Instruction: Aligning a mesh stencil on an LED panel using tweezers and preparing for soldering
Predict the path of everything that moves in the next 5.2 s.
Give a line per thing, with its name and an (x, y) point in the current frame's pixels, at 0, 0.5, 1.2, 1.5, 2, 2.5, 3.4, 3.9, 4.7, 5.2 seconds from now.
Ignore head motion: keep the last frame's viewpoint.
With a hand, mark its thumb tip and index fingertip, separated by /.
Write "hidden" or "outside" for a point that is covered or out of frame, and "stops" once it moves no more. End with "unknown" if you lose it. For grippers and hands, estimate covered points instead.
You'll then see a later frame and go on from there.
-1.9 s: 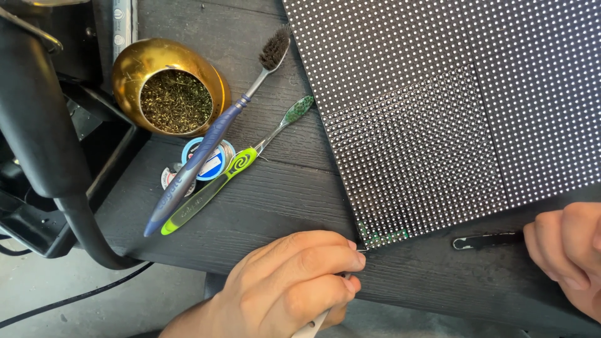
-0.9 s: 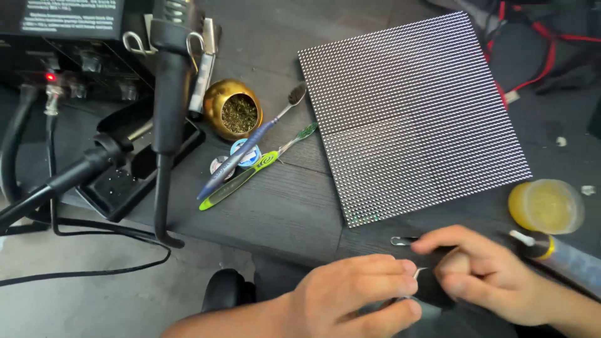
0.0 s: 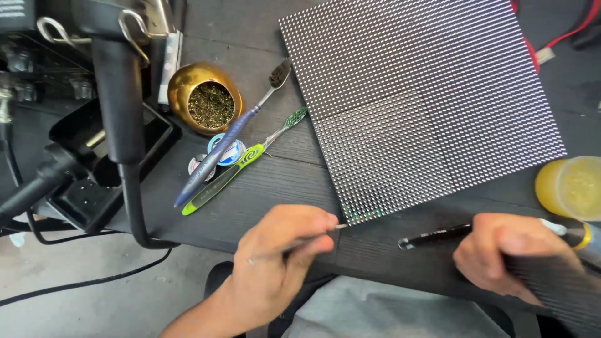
white perforated curved tweezers: (296, 243) (310, 291) stops
black square mesh stencil: (562, 289) (512, 243) (511, 240) (509, 239) (507, 237) (509, 238) stops
left hand: (327, 246)/(324, 227) (341, 231)/(334, 223) (335, 228)/(336, 222) (332, 228)/(335, 222) (331, 226)/(336, 223) (332, 225)/(336, 222) (333, 225)/(336, 222) (333, 229)/(337, 222) (336, 229)/(336, 222) (338, 229)/(335, 221)
right hand: (502, 240)/(494, 273) (504, 206)/(492, 252) (507, 205)/(495, 253) (508, 207)/(495, 253) (506, 204)/(494, 250) (508, 205)/(496, 251) stops

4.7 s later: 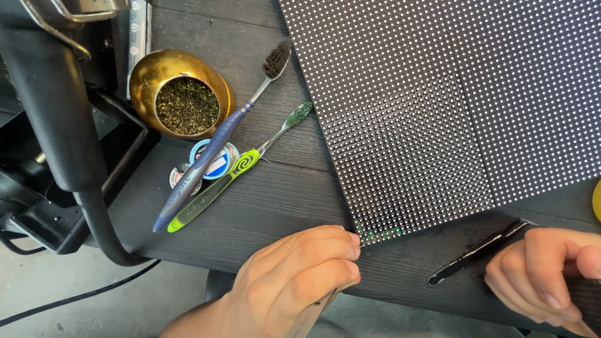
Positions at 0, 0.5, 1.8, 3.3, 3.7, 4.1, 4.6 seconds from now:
white perforated curved tweezers: (315, 309) (313, 310) (284, 175) (290, 151) stops
black square mesh stencil: (586, 300) (586, 301) (584, 262) outside (467, 279) (418, 187) (408, 158)
left hand: (348, 274)/(349, 269) (351, 272)/(348, 268) (287, 245)/(272, 247) outside (382, 310)/(346, 229) (354, 221)/(304, 130) (355, 204)/(306, 119)
right hand: (591, 256)/(560, 308) (590, 257)/(559, 310) (600, 250)/(531, 225) outside (578, 285)/outside (492, 279)/(537, 238) (457, 259)/(536, 198)

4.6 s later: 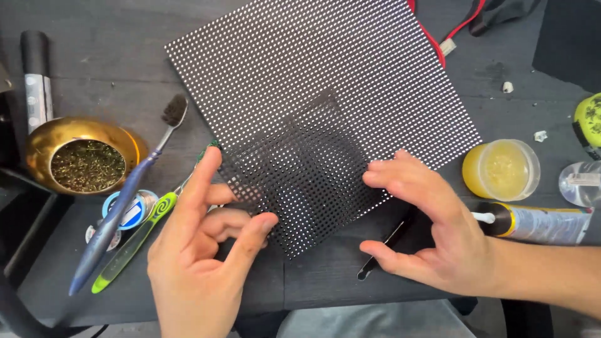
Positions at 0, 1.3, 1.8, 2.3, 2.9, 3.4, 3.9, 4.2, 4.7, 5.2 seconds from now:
left hand: (269, 219)/(211, 155) (276, 211)/(220, 151) (271, 205)/(209, 144) (271, 201)/(212, 144) (269, 198)/(222, 145) (270, 197)/(223, 145) (270, 197)/(226, 148) (271, 198)/(226, 148) (268, 199)/(227, 149) (271, 211)/(231, 155)
right hand: (366, 248)/(393, 185) (367, 268)/(357, 226) (346, 274)/(330, 223) stops

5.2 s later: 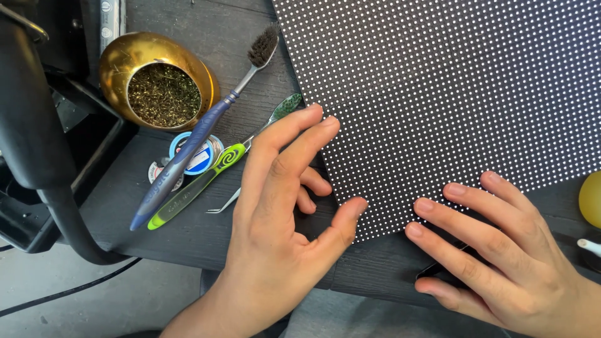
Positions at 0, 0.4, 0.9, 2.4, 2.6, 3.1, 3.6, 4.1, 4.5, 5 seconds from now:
black square mesh stencil: (402, 155) (401, 156) (402, 155) (403, 156) (403, 156) (401, 157) (401, 161) (426, 120) (130, 133) (168, 129)
left hand: (357, 203)/(331, 129) (362, 214)/(343, 141) (362, 210)/(352, 153) (361, 217)/(347, 167) (359, 217)/(346, 169) (359, 222)/(341, 174) (363, 237)/(340, 201) (365, 272)/(335, 249) (153, 284)/(104, 336) (176, 270)/(147, 293)
right hand: (418, 285)/(415, 230) (419, 287)/(409, 237) (405, 292)/(386, 243) (410, 298)/(394, 241) (412, 299)/(395, 241) (416, 303)/(398, 243) (430, 318)/(413, 254) outside/(493, 310) outside outside

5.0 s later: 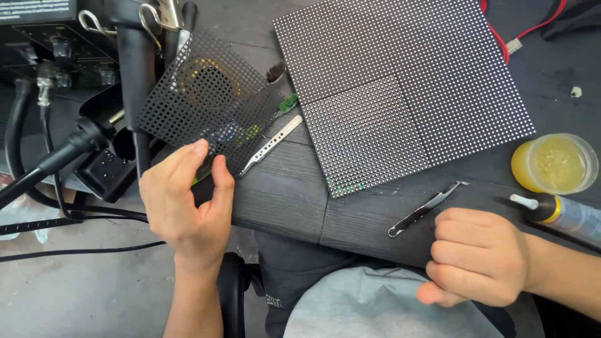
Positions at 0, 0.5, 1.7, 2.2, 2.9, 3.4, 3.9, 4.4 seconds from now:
black square mesh stencil: (211, 101) (208, 100) (476, 77) stops
black-handled soldering iron: (61, 158) (61, 158) (61, 158) (67, 148) (424, 244) (491, 218) (487, 219) (473, 241)
left hand: (215, 153)/(201, 150) (216, 172)/(202, 172) (174, 221)/(154, 221) outside outside (18, 173)/outside (30, 124)/(31, 129) (32, 121)/(36, 131)
right hand: (424, 299)/(439, 269) (415, 301)/(419, 271) (455, 260)/(447, 256) (449, 337)/(449, 298) (415, 229)/(388, 228) (468, 264)/(442, 277) (463, 272)/(436, 282) (455, 308)/(430, 319)

